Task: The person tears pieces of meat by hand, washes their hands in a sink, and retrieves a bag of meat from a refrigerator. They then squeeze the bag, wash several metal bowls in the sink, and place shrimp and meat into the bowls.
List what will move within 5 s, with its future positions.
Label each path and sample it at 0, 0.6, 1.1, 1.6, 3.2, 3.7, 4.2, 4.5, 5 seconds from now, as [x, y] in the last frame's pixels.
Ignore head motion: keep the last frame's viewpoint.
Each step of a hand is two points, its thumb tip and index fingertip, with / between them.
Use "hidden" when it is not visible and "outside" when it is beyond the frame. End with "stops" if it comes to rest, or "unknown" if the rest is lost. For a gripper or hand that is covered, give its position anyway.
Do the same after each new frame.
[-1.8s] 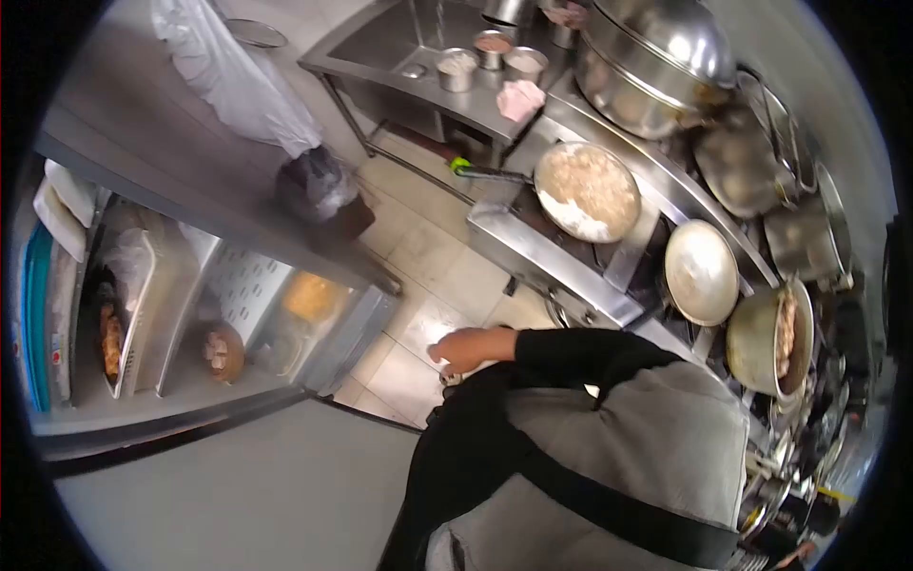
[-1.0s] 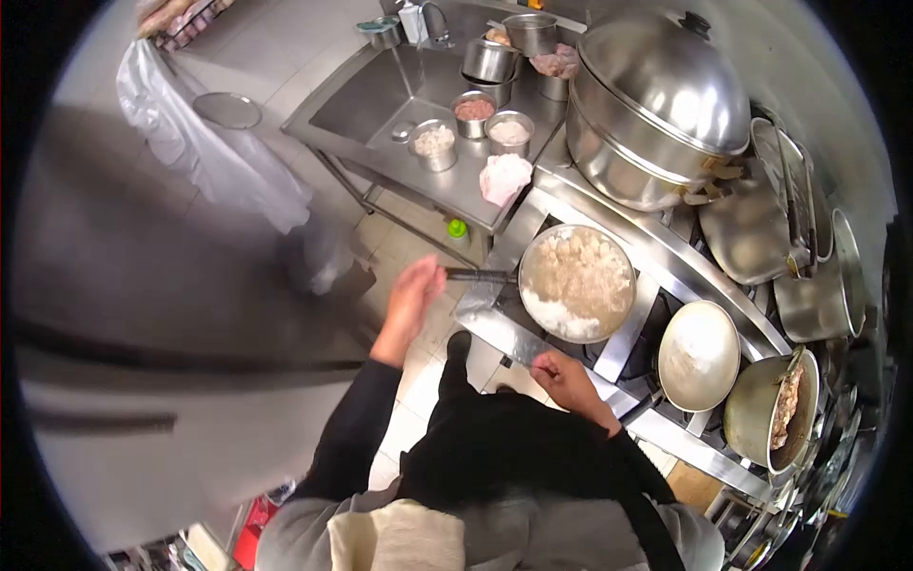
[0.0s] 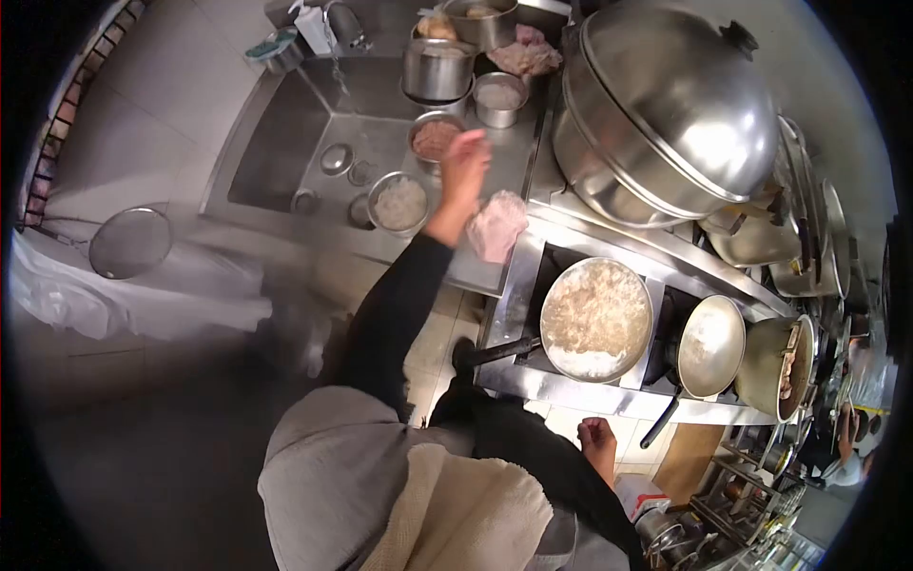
small steel tin of red meat: [434, 140] [447, 142] [502, 143] stops
small steel tin of white chunks: [399, 204] [399, 204] [399, 204] [423, 164] [443, 140] stops
pink cloth: [498, 226] [498, 226] [498, 226] [498, 226] [498, 226] [505, 219] [342, 171] [430, 174] [267, 213]
left hand: [482, 149]/[477, 139] [426, 142]/[420, 141] [417, 143]/[411, 145] [406, 185]/[400, 178] [520, 382]/[496, 365] [537, 278]/[525, 239] [351, 178]/[346, 174] [433, 191]/[430, 180] [261, 214]/[262, 205]
right hand: [583, 428]/[584, 428] [582, 418]/[584, 417] [585, 437]/[585, 438] [593, 430]/[595, 430] [636, 453]/[637, 453] [626, 457]/[624, 458] [565, 451]/[563, 452] [509, 351]/[515, 345] unknown

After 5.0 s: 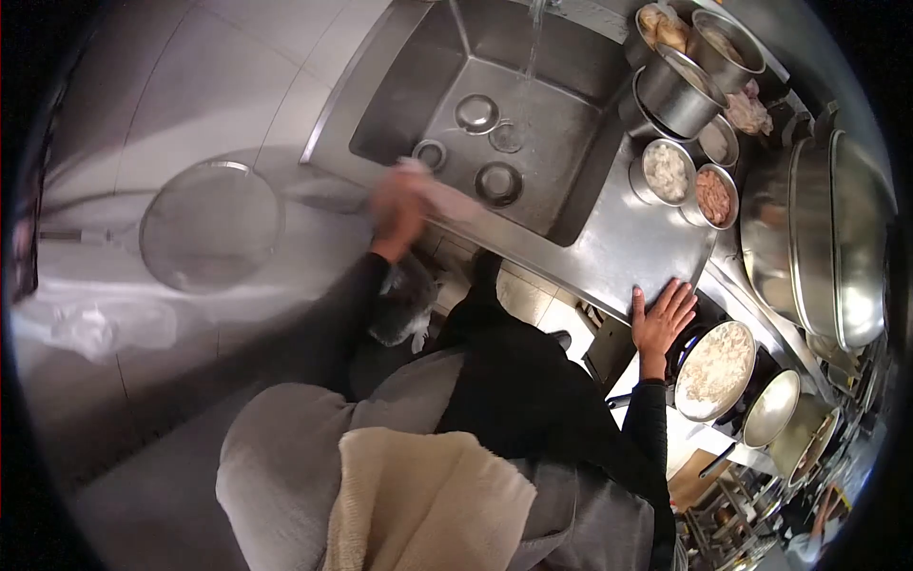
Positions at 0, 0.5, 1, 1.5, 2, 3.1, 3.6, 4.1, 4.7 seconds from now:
pink cloth: [417, 183] [342, 138] stops
shallow steel bowl: [476, 113] [476, 113] [476, 113] [484, 105] [535, 127] [545, 132] [539, 86] [515, 69] [571, 181]
shallow steel bowl: [498, 183] [498, 183] [498, 183] [498, 183] [498, 183] [498, 183] [498, 183] [498, 183] [477, 183]
round metal drain strainer: [429, 156] [429, 156] [452, 137] [509, 127] stops
left hand: [423, 193]/[426, 181] [459, 88]/[453, 77] [449, 142]/[452, 142] [497, 108]/[468, 94] [536, 128]/[514, 112] [547, 115]/[529, 121] [517, 90]/[526, 92] [475, 113]/[477, 106] [484, 180]/[486, 154]

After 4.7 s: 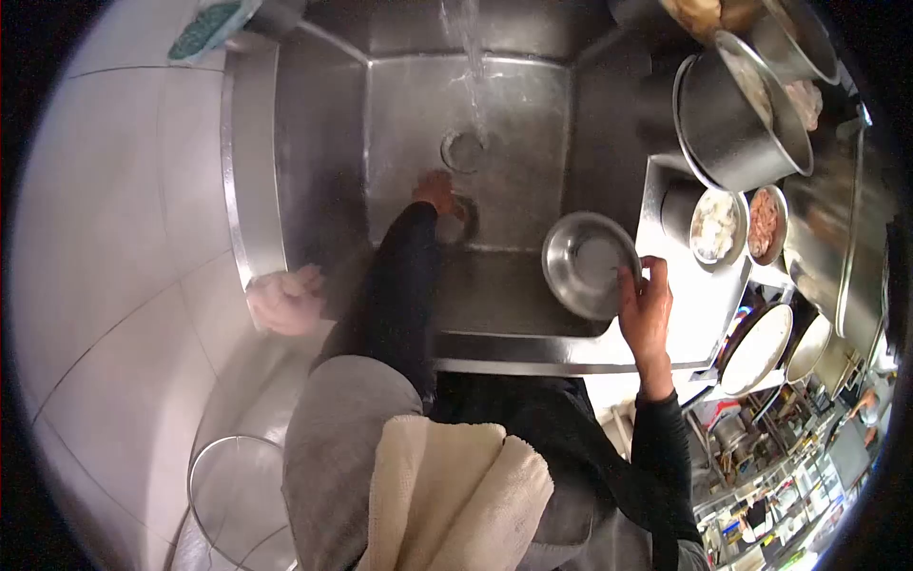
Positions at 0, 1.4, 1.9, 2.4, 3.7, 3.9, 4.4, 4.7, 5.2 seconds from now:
shallow steel bowl: [589, 266] hidden hidden [703, 316] [703, 316] [703, 316] [703, 316] [703, 316] [538, 234]
shallow steel bowl: [452, 220] [330, 314] [283, 325] [497, 260] [331, 235] [460, 68] [425, 87] [409, 73] [373, 45]
blue-green scouring sponge: outside outside [205, 22] [467, 132] [222, 12] stops
left hand: [459, 217]/[446, 177] [363, 236]/[358, 216] [308, 245]/[321, 217] [432, 181]/[445, 152] [333, 171]/[335, 153] [444, 10]/outside [387, 120]/[408, 124] unknown
right hand: [631, 274]/[640, 266] [307, 108]/[320, 68] [188, 9]/[160, 2] [448, 206]/[457, 152] outside outside/[472, 2] [463, 37]/[471, 33] unknown

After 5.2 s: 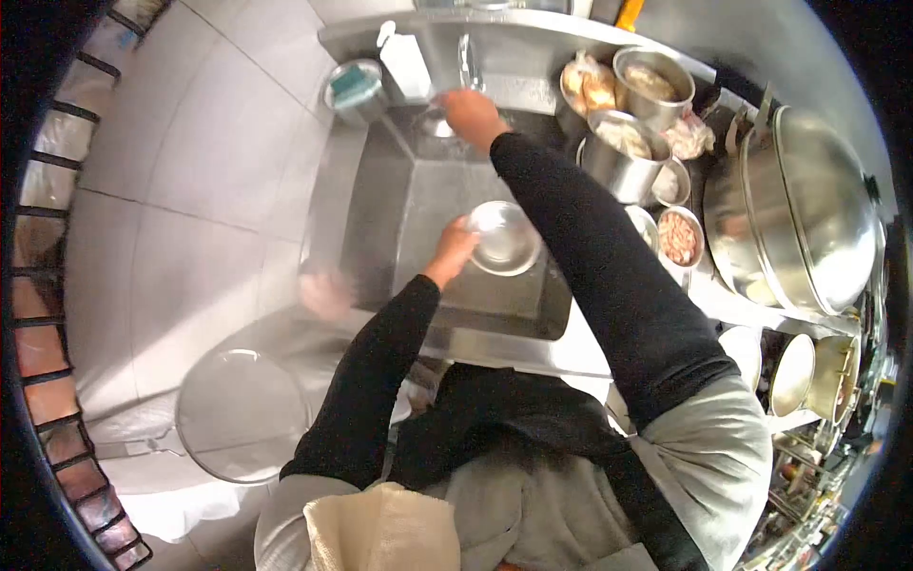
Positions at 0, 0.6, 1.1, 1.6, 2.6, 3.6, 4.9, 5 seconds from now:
shallow steel bowl: [502, 237] [519, 240] [513, 189] [437, 77] [452, 117] [448, 122] [510, 257] [485, 264]
shallow steel bowl: [435, 124] [489, 124] [463, 147] [436, 188] [422, 184] [424, 141] [423, 174] [481, 211]
curved chrome faucet spout: [466, 54] [466, 54] [466, 54] [466, 54] [466, 54] [450, 38] stops
left hand: [482, 235]/[478, 224] [487, 115]/[483, 113] [456, 164]/[459, 158] [412, 194]/[404, 181] [414, 174]/[417, 162] [432, 105]/[443, 100] [406, 175]/[415, 160] [441, 210]/[447, 196]
right hand: [448, 106]/[445, 104] [546, 234]/[548, 235] [535, 204]/[527, 202] [452, 88]/[443, 88] [491, 112]/[483, 101] [462, 123]/[466, 118] [539, 253]/[532, 221] [523, 245]/[523, 208]

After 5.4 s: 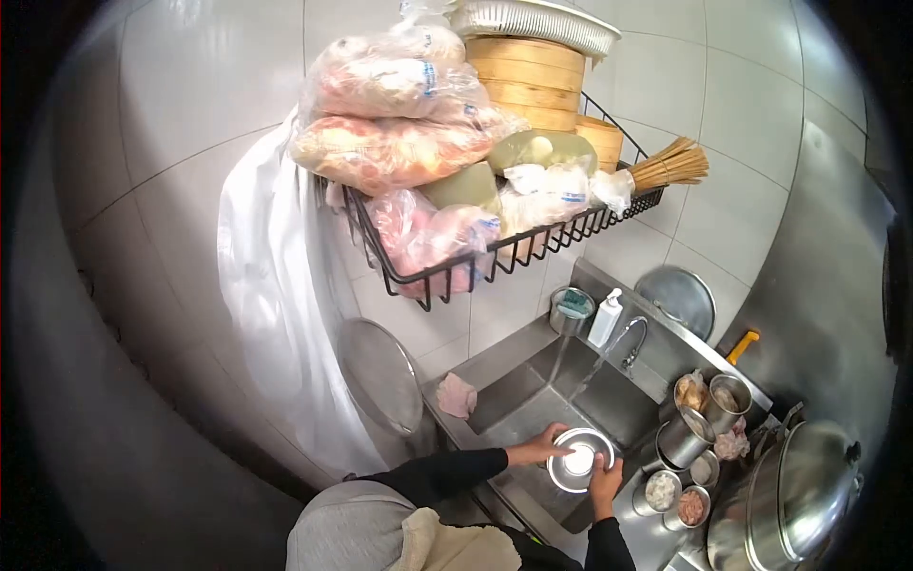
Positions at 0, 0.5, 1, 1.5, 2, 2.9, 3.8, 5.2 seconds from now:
shallow steel bowl: [581, 463] [617, 537] hidden hidden hidden hidden hidden hidden
shallow steel bowl: [581, 460] [618, 536] [626, 548] stops
steel pot of bagged pale meat: [685, 435] [685, 435] [685, 435] [686, 434] [630, 455] [574, 480] [564, 456] [585, 430]
left hand: [572, 449]/[566, 424] [547, 479]/[548, 480] [476, 467]/[477, 464] [589, 490]/[586, 488] [620, 465]/[612, 461] [567, 487]/[564, 478] [555, 465]/[556, 459] [576, 425]/[574, 427]
right hand: [600, 456]/[608, 457] [638, 540]/[644, 542] [662, 549]/[673, 549] [684, 444]/[700, 446] [628, 496]/[646, 480] [564, 489]/[588, 475] [681, 460]/[683, 468] [688, 450]/[684, 459]

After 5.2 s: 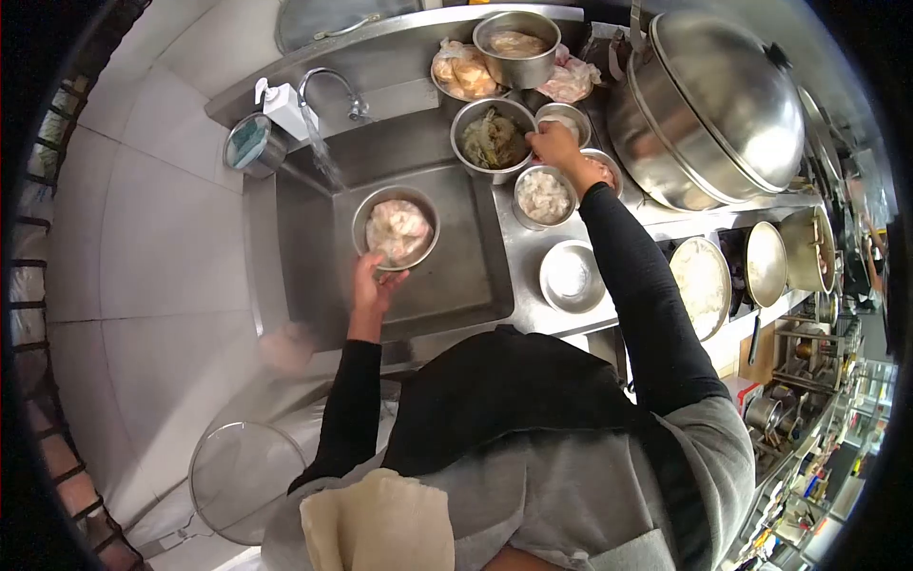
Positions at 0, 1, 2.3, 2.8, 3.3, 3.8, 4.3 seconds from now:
steel pot of bagged pale meat: [395, 228] [438, 214] [451, 184] [578, 177] [589, 172] stops
left hand: [378, 253]/[381, 247] [417, 241]/[406, 231] [420, 200]/[421, 197] [543, 185]/[535, 177] [460, 131]/[463, 134] [357, 120]/[364, 119] [336, 209]/[339, 205]
right hand: [526, 134]/[531, 143] [537, 146]/[550, 152] [592, 204]/[597, 204] [631, 197]/[614, 193] [635, 202]/[625, 198] [516, 34]/[524, 25] [510, 41]/[513, 33]

